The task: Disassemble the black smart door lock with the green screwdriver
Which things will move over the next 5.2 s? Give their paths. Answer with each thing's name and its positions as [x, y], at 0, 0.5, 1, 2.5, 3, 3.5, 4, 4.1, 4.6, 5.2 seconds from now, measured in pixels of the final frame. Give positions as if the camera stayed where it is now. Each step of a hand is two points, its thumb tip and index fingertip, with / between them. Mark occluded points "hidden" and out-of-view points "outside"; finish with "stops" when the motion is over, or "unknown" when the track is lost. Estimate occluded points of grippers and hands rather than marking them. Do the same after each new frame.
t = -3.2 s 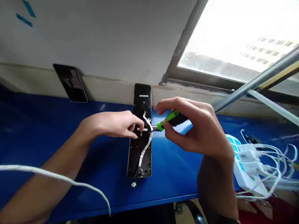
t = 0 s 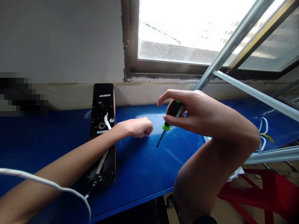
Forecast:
green and black screwdriver: [170, 117] [138, 113] [60, 92] [71, 104] [56, 102] [48, 102] [52, 103] [54, 103] [50, 102] [54, 104]
right hand: [167, 119]/[159, 108] [136, 123]/[121, 102] [64, 98]/[39, 62] [69, 106]/[62, 102] [66, 108]/[31, 87] [64, 110]/[10, 80] [65, 110]/[19, 86] [68, 108]/[21, 83] [67, 110]/[9, 81] [65, 108]/[25, 86]

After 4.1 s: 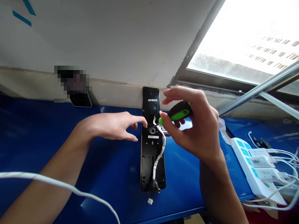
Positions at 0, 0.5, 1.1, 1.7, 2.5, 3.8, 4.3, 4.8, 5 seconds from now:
right hand: [166, 118]/[164, 95] [167, 119]/[164, 94] [167, 117]/[166, 99] [166, 119]/[166, 102] [167, 122]/[167, 96] [167, 120]/[165, 106] [168, 119]/[168, 105] [169, 119]/[169, 103] [171, 118]/[171, 104]

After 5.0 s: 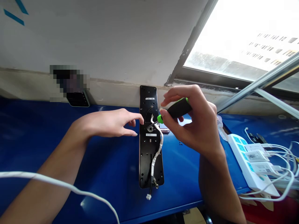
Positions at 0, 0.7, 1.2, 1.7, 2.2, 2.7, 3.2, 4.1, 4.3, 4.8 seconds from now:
green and black screwdriver: [172, 111] [202, 104] [220, 123] [243, 127] [242, 124] [256, 100] [201, 90] [186, 96] [187, 100] [190, 102]
small black screw: [147, 126] [153, 124] [171, 136] [180, 139] [185, 141] hidden hidden hidden hidden hidden
left hand: [137, 134]/[141, 126] [153, 129]/[151, 132] [172, 138]/[171, 143] [178, 138]/[179, 143] [180, 140]/[180, 144] [185, 119]/[180, 120] [158, 117]/[158, 118] [155, 124]/[158, 123] stops
right hand: [167, 115]/[165, 101] [192, 111]/[204, 89] [216, 126]/[207, 110] [235, 130]/[232, 117] [236, 128]/[233, 114] [243, 106]/[258, 86] [195, 92]/[202, 73] [177, 100]/[184, 91] [177, 99]/[183, 98] [181, 102]/[183, 97]

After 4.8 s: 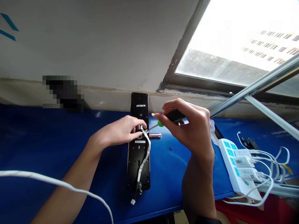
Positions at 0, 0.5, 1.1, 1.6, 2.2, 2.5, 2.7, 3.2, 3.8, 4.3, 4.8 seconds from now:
right hand: [162, 117]/[163, 113] [166, 119]/[161, 105] [162, 117]/[161, 110] [165, 119]/[161, 109] [164, 119]/[163, 110] [165, 120]/[162, 108] [163, 117]/[163, 111] [163, 119]/[162, 111] [164, 121]/[161, 108] [162, 120]/[160, 108] [162, 119]/[161, 111]

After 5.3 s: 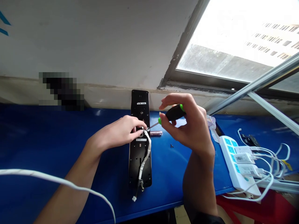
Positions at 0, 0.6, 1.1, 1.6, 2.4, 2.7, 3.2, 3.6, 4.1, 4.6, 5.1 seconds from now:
green and black screwdriver: [170, 115] [169, 113] [170, 115] [170, 116] [169, 116] [170, 115] [172, 115] [173, 114] [202, 114] [212, 134] [214, 131]
small black screw: hidden hidden hidden hidden hidden [152, 136] [153, 134] [152, 131] [158, 129] [168, 138] [176, 145]
left hand: [144, 131]/[148, 131] [146, 131]/[148, 131] [146, 133]/[148, 131] [147, 134]/[149, 132] [146, 136]/[149, 133] [146, 136]/[148, 133] [147, 133]/[147, 132] [147, 129]/[147, 130] [160, 131]/[159, 129] [166, 144]/[167, 149] [170, 144]/[174, 147]
right hand: [165, 117]/[162, 104] [164, 119]/[162, 100] [163, 120]/[162, 102] [163, 119]/[163, 106] [163, 118]/[163, 106] [166, 119]/[165, 103] [166, 116]/[166, 105] [168, 116]/[168, 105] [190, 117]/[204, 105] [207, 134]/[204, 121] [209, 133]/[208, 121]

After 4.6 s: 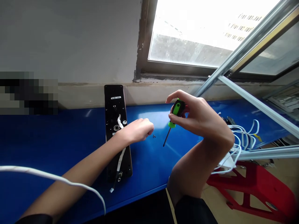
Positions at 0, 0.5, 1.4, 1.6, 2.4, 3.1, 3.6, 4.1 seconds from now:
green and black screwdriver: [175, 116] [177, 113] [134, 86] [128, 82] [124, 83] [123, 85] stops
small black screw: [145, 129] [156, 135] hidden hidden hidden hidden hidden hidden
left hand: [144, 134]/[145, 139] [150, 135]/[153, 137] [118, 116]/[121, 115] [117, 112]/[120, 105] [121, 114]/[125, 105] [121, 111]/[122, 102] stops
right hand: [171, 117]/[167, 105] [174, 115]/[171, 105] [128, 92]/[129, 76] [123, 87]/[124, 69] [114, 91]/[113, 72] [119, 85]/[112, 69] [118, 86]/[110, 67] [117, 86]/[114, 71]

